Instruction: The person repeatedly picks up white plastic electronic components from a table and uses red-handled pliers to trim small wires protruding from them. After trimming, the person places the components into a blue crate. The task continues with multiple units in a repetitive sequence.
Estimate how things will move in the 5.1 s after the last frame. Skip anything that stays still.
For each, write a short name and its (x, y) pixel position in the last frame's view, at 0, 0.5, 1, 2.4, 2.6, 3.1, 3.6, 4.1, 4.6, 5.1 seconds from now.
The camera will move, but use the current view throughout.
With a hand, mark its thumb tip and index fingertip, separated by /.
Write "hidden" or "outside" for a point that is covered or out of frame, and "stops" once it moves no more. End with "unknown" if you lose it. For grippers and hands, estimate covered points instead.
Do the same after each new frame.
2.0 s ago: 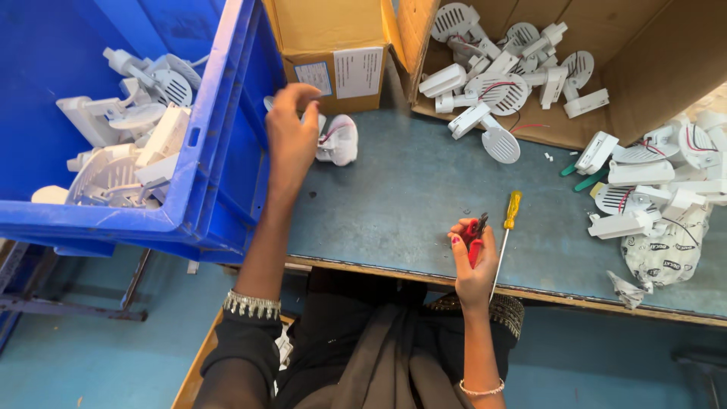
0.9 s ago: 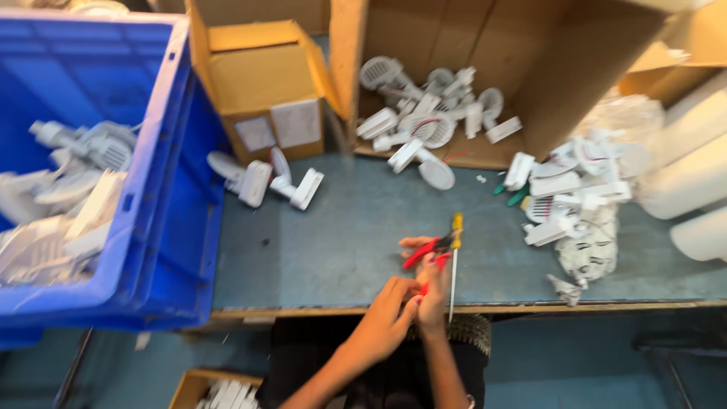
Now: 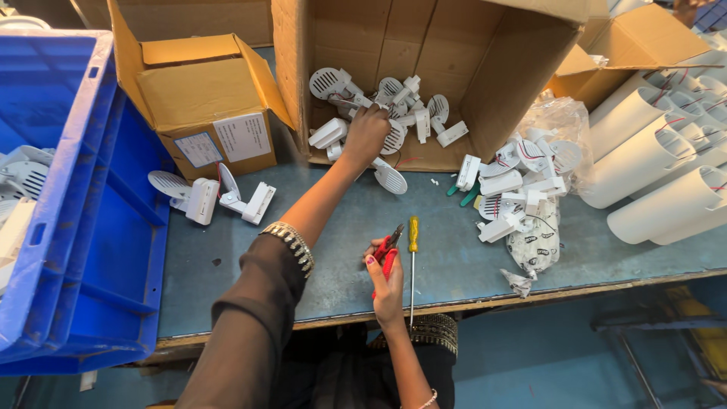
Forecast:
red-handled pliers: (386, 252) (380, 256) (387, 260) (388, 264) (388, 264) (393, 262) (390, 263) (389, 264) (380, 287) (368, 312)
white plastic wired component: hidden (358, 159) (313, 242) (277, 288) stops
white plastic wired component: (383, 172) (374, 185) (379, 222) stops
left hand: (383, 128)/(385, 130) (352, 172)/(352, 170) (313, 209)/(315, 212) (344, 276)/(349, 277) (344, 276)/(348, 277) (345, 277)/(349, 272) (347, 274)/(350, 278) (348, 274)/(352, 279) (346, 275)/(350, 279) (348, 280)/(350, 283)
right hand: (371, 259)/(371, 245) (363, 263)/(366, 247) (369, 265)/(372, 247) (360, 275)/(366, 260) (360, 275)/(366, 260) (362, 274)/(370, 260) (362, 276)/(367, 260) (361, 276)/(366, 260) (365, 303)/(360, 286) (361, 332)/(354, 320)

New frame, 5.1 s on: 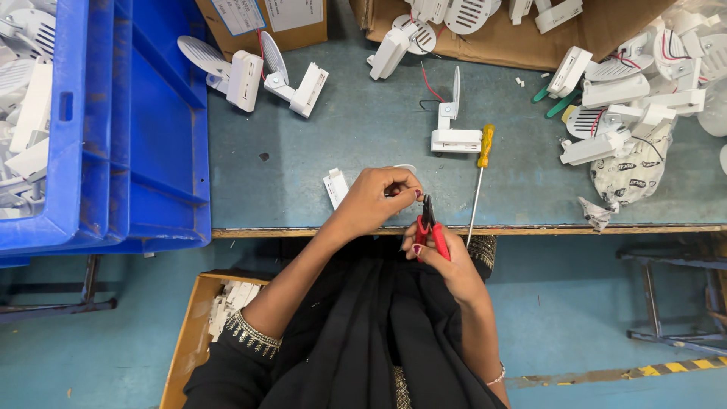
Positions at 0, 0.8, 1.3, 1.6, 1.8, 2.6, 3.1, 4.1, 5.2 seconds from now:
red-handled pliers: (428, 228) (429, 228) (432, 227) (432, 229) (432, 229) (431, 229) (435, 230) (480, 203) (457, 175)
white plastic wired component: (338, 190) (335, 187) (335, 187) (335, 188) (335, 188) (337, 188) (335, 188) (333, 189) (216, 118)
left hand: (417, 194)/(415, 196) (414, 196)/(412, 199) (415, 196)/(414, 201) (415, 196)/(413, 199) (416, 197)/(413, 199) (416, 198)/(415, 199) (416, 200)/(415, 201) (411, 204)/(414, 203) (288, 70)/(287, 49)
right hand: (419, 248)/(411, 235) (419, 244)/(412, 237) (422, 243)/(415, 240) (423, 245)/(417, 243) (423, 244)/(417, 242) (422, 245)/(416, 243) (423, 241)/(421, 246) (454, 209)/(455, 198) (433, 181)/(437, 164)

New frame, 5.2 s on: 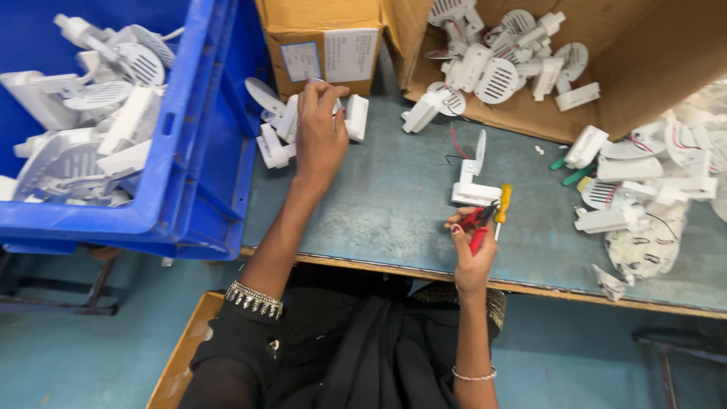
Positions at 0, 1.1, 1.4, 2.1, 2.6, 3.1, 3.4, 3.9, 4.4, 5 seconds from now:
red-handled pliers: (478, 224) (479, 226) (485, 224) (500, 216) (506, 217) (504, 219) (505, 219) (508, 221) (455, 264) (454, 266)
white plastic wired component: (281, 148) (304, 143) stops
white plastic wired component: (473, 181) (439, 172) (403, 202) (408, 241) (412, 242) (416, 246) (416, 245) (415, 247) (410, 225) (412, 220)
left hand: (344, 117)/(346, 100) (437, 130)/(444, 137) (430, 158)/(429, 174) (439, 215)/(439, 231) (443, 211)/(448, 228) (444, 207)/(453, 225) (447, 209)/(454, 226) (447, 215)/(452, 230) (443, 226)/(437, 238) (445, 233)/(443, 238)
right hand: (456, 227)/(461, 212) (458, 228)/(462, 214) (461, 225)/(464, 213) (465, 216)/(477, 207) (464, 217)/(480, 207) (466, 217)/(481, 206) (466, 217)/(483, 208) (475, 221)/(484, 211) (442, 276)/(428, 264) (443, 279)/(430, 268)

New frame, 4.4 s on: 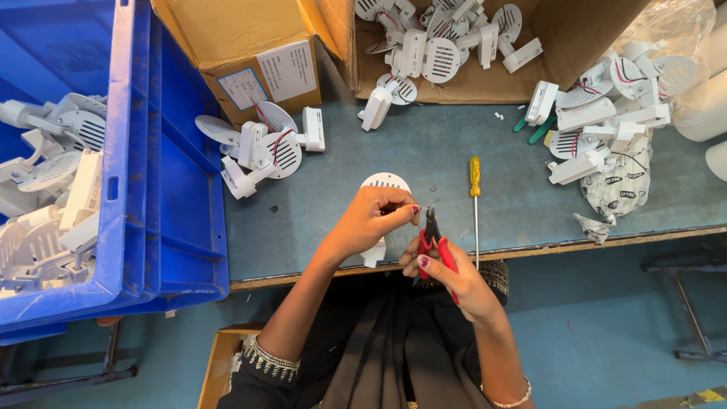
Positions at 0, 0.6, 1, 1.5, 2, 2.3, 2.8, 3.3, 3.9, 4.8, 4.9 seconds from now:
red-handled pliers: (434, 242) (434, 244) (438, 246) (439, 246) (441, 245) (444, 243) (457, 192) (458, 191) (454, 194) (433, 193) (451, 202)
white plastic wired component: (381, 216) (381, 211) (383, 212) (385, 212) (384, 212) (383, 211) (368, 216) (244, 93) (245, 140) stops
left hand: (412, 210)/(411, 222) (414, 215)/(415, 221) (416, 218)/(418, 223) (418, 218)/(420, 225) (417, 219)/(416, 225) (413, 214)/(414, 223) (381, 187)/(390, 201) (174, 66)/(196, 72) (347, 198)/(348, 181) (373, 224)/(359, 187) (374, 224)/(361, 187)
right hand: (423, 257)/(410, 249) (425, 259)/(412, 252) (430, 260)/(420, 265) (432, 259)/(423, 265) (432, 257)/(429, 266) (434, 254)/(435, 265) (438, 195)/(437, 186) (438, 196)/(436, 187) (434, 201)/(434, 188) (426, 198)/(416, 193) (425, 202)/(415, 195)

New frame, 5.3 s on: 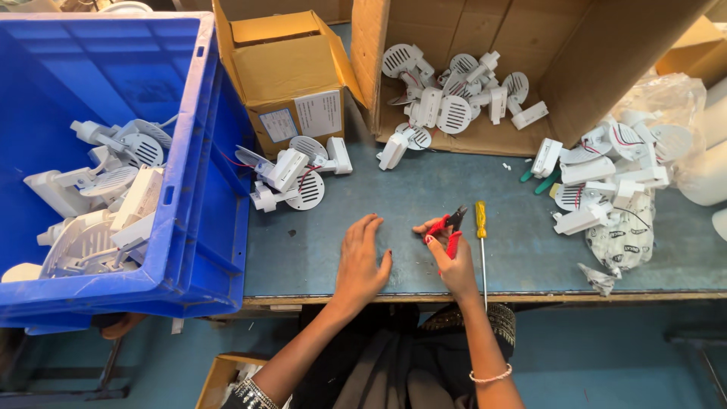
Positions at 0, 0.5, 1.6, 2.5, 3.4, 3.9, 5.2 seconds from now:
red-handled pliers: (449, 229) (487, 227) (438, 313) (442, 287) (424, 279) (449, 262) (421, 246)
white plastic wired component: (402, 145) (408, 148) (356, 235) (359, 238) (362, 237) (357, 237) (324, 229)
left hand: (388, 252)/(379, 219) (402, 167)/(391, 140) (351, 258)/(342, 237) (353, 259)/(343, 239) (356, 260)/(346, 239) (355, 259)/(342, 240) (333, 253)/(314, 237)
right hand: (429, 238)/(426, 228) (456, 238)/(453, 222) (438, 312)/(430, 330) (444, 285)/(423, 293) (434, 274)/(411, 280) (445, 258)/(426, 257) (416, 251)/(404, 245)

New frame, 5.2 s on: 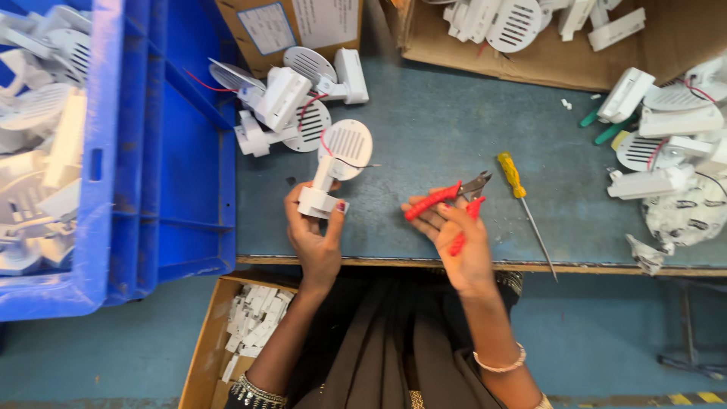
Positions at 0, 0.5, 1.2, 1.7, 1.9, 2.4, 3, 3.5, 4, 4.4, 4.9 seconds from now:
red-handled pliers: (457, 202) (434, 195) (528, 168) (521, 152) (454, 213) (555, 208) (545, 207) (503, 200) (527, 197) (514, 182) (576, 212)
white plastic wired component: (332, 170) (337, 169) (345, 172) (345, 173) (349, 170) (347, 172) (353, 174) (355, 176) stops
left hand: (342, 204)/(318, 181) (346, 203)/(321, 180) (349, 206)/(327, 182) (349, 204)/(327, 181) (352, 202)/(331, 179) (352, 202)/(330, 180) (356, 204)/(336, 181) (358, 204)/(337, 181) stops
right hand: (449, 209)/(433, 196) (418, 196)/(409, 191) (495, 163)/(492, 158) (499, 150)/(494, 147) (463, 199)/(459, 193) (520, 211)/(523, 200) (518, 211)/(517, 203) (506, 194)/(507, 185) (510, 187)/(509, 177) (506, 180)/(507, 171) (536, 209)/(536, 202)

